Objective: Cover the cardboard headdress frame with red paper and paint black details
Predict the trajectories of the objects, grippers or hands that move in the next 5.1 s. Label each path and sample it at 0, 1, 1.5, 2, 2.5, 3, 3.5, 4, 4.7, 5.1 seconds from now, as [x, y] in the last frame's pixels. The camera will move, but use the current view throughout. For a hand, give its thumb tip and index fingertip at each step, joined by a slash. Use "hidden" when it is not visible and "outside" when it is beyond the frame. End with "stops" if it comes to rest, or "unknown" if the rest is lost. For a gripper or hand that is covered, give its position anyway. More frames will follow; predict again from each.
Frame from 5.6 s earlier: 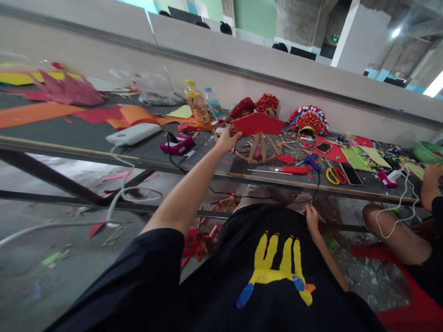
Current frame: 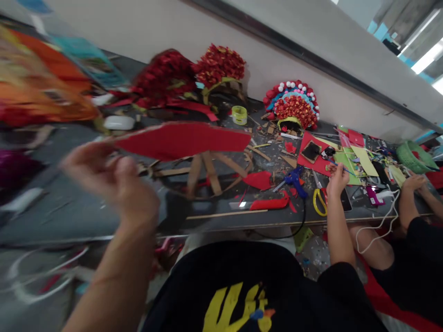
cardboard headdress frame with red paper panel: [190, 148] [219, 136] [208, 120] [247, 137] [245, 136] stops
blue and white pen: [339, 169] [262, 177] [285, 168] [291, 160] [285, 160] [280, 166] [280, 170] [280, 185] [281, 183] [279, 175]
left hand: [138, 167]/[110, 142] [184, 161]/[189, 146] [178, 153]/[182, 140] [225, 169]/[223, 157] stops
right hand: [342, 162]/[336, 165] [254, 178]/[251, 172] [275, 165]/[269, 159] [291, 153]/[285, 152] [281, 154]/[277, 155] [271, 158]/[269, 156] [272, 164]/[270, 164] [271, 182]/[270, 180] [269, 183]/[272, 182] [266, 173]/[269, 172]

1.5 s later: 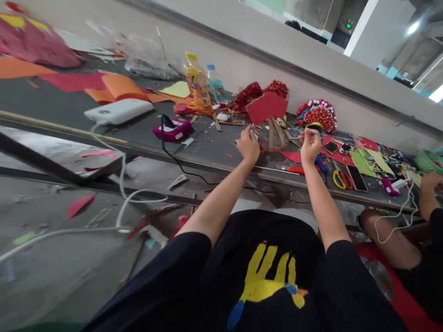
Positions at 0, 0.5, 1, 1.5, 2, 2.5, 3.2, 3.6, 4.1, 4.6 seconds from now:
cardboard headdress frame with red paper panel: [268, 113] [287, 127] [286, 126] stops
blue and white pen: [313, 134] [315, 138] [311, 138] [307, 142] [307, 146] [307, 154] [309, 151] [307, 147] [309, 138] [310, 133]
left hand: [250, 131]/[252, 125] [271, 146]/[270, 140] stops
right hand: [308, 128]/[303, 130] [316, 131]/[311, 134] [309, 131]/[306, 136] [303, 133]/[300, 137] [303, 139]/[301, 143] [302, 148]/[300, 153] [302, 147]/[301, 153] [299, 142]/[300, 147] [302, 137]/[300, 140] [303, 132]/[301, 136]

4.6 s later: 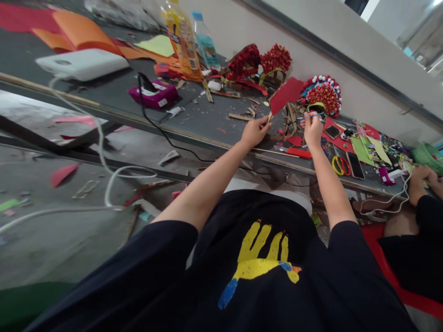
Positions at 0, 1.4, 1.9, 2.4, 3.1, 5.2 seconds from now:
blue and white pen: [313, 113] [307, 130] [308, 138] [309, 132] [307, 138] [306, 134]
right hand: [306, 112]/[303, 116] [301, 125]/[299, 131] [301, 134]/[299, 139] [301, 129]/[299, 133] [300, 134]/[299, 139] [299, 131]/[296, 135]

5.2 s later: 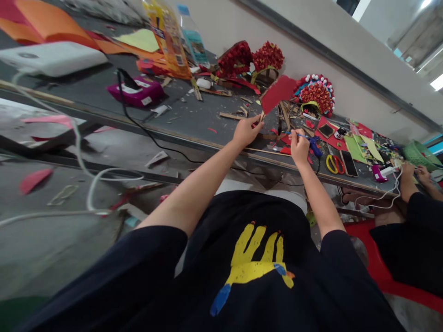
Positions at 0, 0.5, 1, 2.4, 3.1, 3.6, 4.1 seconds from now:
blue and white pen: [300, 134] [301, 130] [301, 128] [302, 119] [304, 113] [300, 122] [300, 116]
right hand: [293, 131]/[290, 134] [294, 126]/[290, 128] [294, 122]/[290, 126] [295, 110]/[291, 117] [295, 105]/[292, 112] [294, 115]/[291, 123] [293, 109]/[289, 113]

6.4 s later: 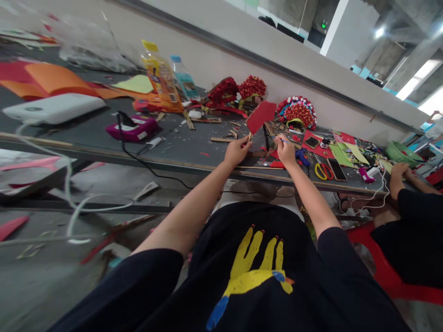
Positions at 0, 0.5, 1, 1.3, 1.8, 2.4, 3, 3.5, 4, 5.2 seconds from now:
blue and white pen: [282, 139] [282, 141] [286, 138] [285, 139] [285, 144] [284, 144] [287, 146] [285, 141] [285, 142] [280, 149]
right hand: [277, 137]/[274, 140] [276, 138]/[272, 141] [280, 136]/[276, 139] [280, 136]/[276, 139] [279, 142]/[276, 145] [277, 141]/[274, 144] [281, 144]/[277, 147] [279, 140]/[275, 143] [279, 140]/[276, 143] [273, 146]/[270, 148]

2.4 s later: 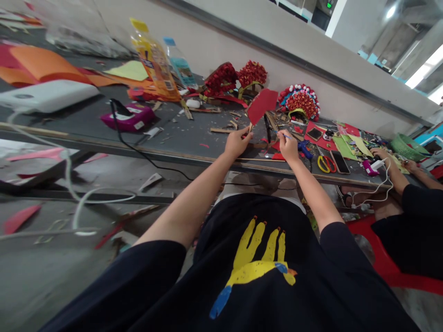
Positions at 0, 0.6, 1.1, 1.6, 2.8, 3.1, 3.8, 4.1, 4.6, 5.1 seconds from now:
blue and white pen: [286, 136] [289, 138] [287, 132] [288, 133] [282, 141] [283, 145] [287, 151] [285, 146] [285, 142] [286, 150]
right hand: [279, 132]/[275, 135] [283, 135]/[279, 138] [280, 131]/[277, 134] [281, 131]/[277, 134] [275, 137]/[271, 139] [276, 141]/[273, 144] [280, 148]/[277, 151] [279, 143]/[276, 147] [279, 138]/[276, 142] [280, 147]/[277, 150]

